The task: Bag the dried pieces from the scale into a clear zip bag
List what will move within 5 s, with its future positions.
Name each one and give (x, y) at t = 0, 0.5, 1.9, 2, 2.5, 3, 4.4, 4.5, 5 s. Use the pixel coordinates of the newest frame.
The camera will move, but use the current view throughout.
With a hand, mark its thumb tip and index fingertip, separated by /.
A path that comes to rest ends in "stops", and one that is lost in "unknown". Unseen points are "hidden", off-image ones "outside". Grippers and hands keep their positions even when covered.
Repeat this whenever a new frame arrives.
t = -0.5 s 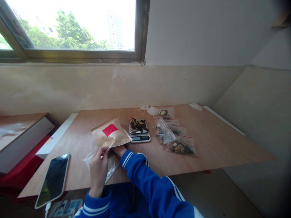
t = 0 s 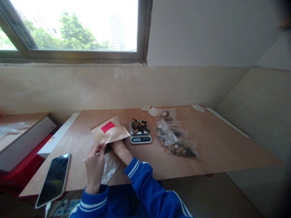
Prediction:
brown paper pouch with red label: (110, 132) (113, 132) (112, 130) (110, 129) (112, 128) (112, 128) (105, 123) (103, 122) (103, 122)
clear zip bag: (110, 166) (110, 166) (110, 166) (110, 166) (110, 166) (110, 166) (106, 161) (107, 162) (123, 147)
left hand: (106, 145)/(106, 146) (105, 142)/(107, 142) (101, 129)/(101, 131) (101, 128)/(100, 130) (102, 128)/(101, 129) (102, 128)/(102, 128) (99, 133)/(92, 131) (99, 135)/(91, 132) (107, 145)/(107, 146)
right hand: (101, 136)/(101, 133) (111, 144)/(106, 144) (146, 115)/(145, 117) (150, 119)/(147, 121) (156, 138)/(152, 141) (154, 144)/(150, 141) (115, 164)/(113, 155) (119, 165)/(115, 156) (132, 158)/(125, 152)

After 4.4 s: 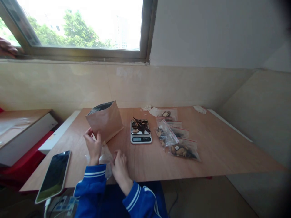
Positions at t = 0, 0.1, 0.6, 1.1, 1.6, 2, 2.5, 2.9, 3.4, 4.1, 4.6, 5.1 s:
clear zip bag: (106, 159) (107, 161) (123, 146) (123, 145) (123, 143) (121, 142) (120, 140) (123, 139) (122, 138) (126, 137) stops
left hand: (99, 132)/(92, 130) (100, 133)/(92, 130) (107, 144)/(107, 145) (122, 149)/(122, 156) (111, 141)/(112, 150) (111, 140)/(112, 148) (111, 140)/(111, 148) (115, 137)/(114, 145) (115, 137)/(115, 144) (119, 135)/(119, 143) stops
right hand: (115, 163)/(113, 154) (118, 164)/(115, 155) (132, 158)/(125, 151) (131, 152)/(130, 148) (152, 135)/(150, 134) (156, 136)/(154, 135) (156, 136)/(155, 134) (149, 133)/(149, 128) (144, 131)/(143, 128) (142, 126)/(140, 123) (135, 130)/(135, 123) (138, 129)/(134, 128)

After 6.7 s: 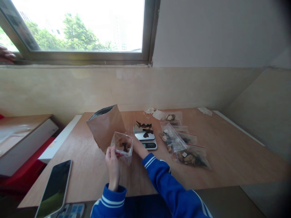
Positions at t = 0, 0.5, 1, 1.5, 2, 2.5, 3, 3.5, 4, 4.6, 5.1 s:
clear zip bag: (123, 147) (125, 145) (123, 146) (125, 147) (129, 148) (127, 147) (128, 148) stops
bunch of dark dried pieces: (123, 145) (126, 142) (124, 145) (125, 146) (130, 143) (127, 146) (128, 146) (129, 148) (128, 148) (126, 148) (129, 148)
left hand: (115, 145)/(116, 151) (118, 143)/(119, 147) (117, 144)/(117, 149) (119, 143)/(119, 149) (124, 143)/(124, 147) (120, 144)/(121, 149) (121, 145)/(122, 150) (124, 145)/(124, 150) (123, 145)/(123, 151) (121, 145)/(121, 151) (123, 145)/(123, 151)
right hand: (125, 141)/(121, 141) (135, 130)/(128, 129) (142, 133)/(143, 125) (144, 129)/(143, 129) (129, 129)/(128, 129) unknown

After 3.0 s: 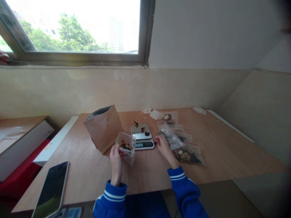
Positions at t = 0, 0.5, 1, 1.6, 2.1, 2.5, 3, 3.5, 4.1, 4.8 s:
clear zip bag: (126, 147) (128, 148) (127, 148) (124, 149) (126, 149) (125, 149) (127, 148) (132, 147) (137, 152) (137, 153)
bunch of dark dried pieces: (126, 146) (127, 147) (126, 147) (123, 147) (126, 147) (126, 148) (127, 147) (133, 149) (137, 158) (137, 156)
left hand: (119, 144)/(120, 149) (121, 145)/(121, 150) (121, 145)/(121, 150) (119, 145)/(118, 150) (120, 144)/(121, 150) (119, 145)/(119, 150) (120, 145)/(120, 150) (124, 146)/(128, 151) (124, 143)/(128, 147) (124, 145)/(125, 146)
right hand: (158, 144)/(154, 140) (144, 133)/(141, 130) (145, 134)/(143, 131) (143, 131)/(141, 128) (136, 126)/(134, 123) (136, 125)/(135, 126) (137, 132)/(134, 129) (137, 143)/(132, 141) (150, 142)/(144, 146) (149, 145)/(147, 145)

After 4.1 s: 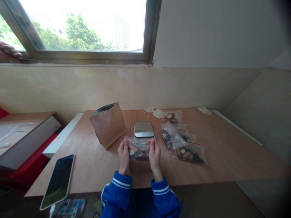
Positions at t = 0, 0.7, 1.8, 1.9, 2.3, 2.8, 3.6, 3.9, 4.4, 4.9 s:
left hand: (127, 140)/(131, 143) (127, 141)/(127, 143) (128, 142)/(128, 143) (128, 142)/(128, 143) (128, 143)/(128, 144) (131, 144)/(131, 144) (131, 144)/(131, 145) (132, 144)/(133, 144) stops
right hand: (153, 139)/(146, 143) (151, 143)/(149, 142) (156, 142)/(154, 141) (156, 142)/(154, 141) (156, 142)/(155, 142) (153, 142)/(152, 143) (153, 143)/(153, 143) (153, 143)/(153, 143) stops

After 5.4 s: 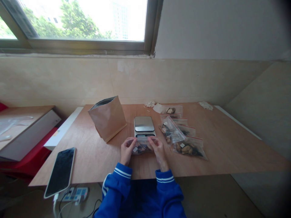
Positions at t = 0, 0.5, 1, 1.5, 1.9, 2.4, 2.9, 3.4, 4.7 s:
left hand: (136, 140)/(137, 139) (136, 140)/(136, 139) (136, 140)/(136, 140) (136, 140)/(136, 140) (138, 142)/(138, 141) (138, 141)/(138, 141) (140, 144)/(140, 145) (139, 145)/(140, 144) (129, 141)/(133, 144)
right hand: (149, 138)/(148, 138) (149, 138)/(148, 138) (148, 139)/(147, 139) (147, 140)/(146, 139) (147, 140)/(146, 140) (147, 140)/(146, 139) (144, 141)/(142, 144) (143, 142)/(141, 144) (150, 141)/(145, 143)

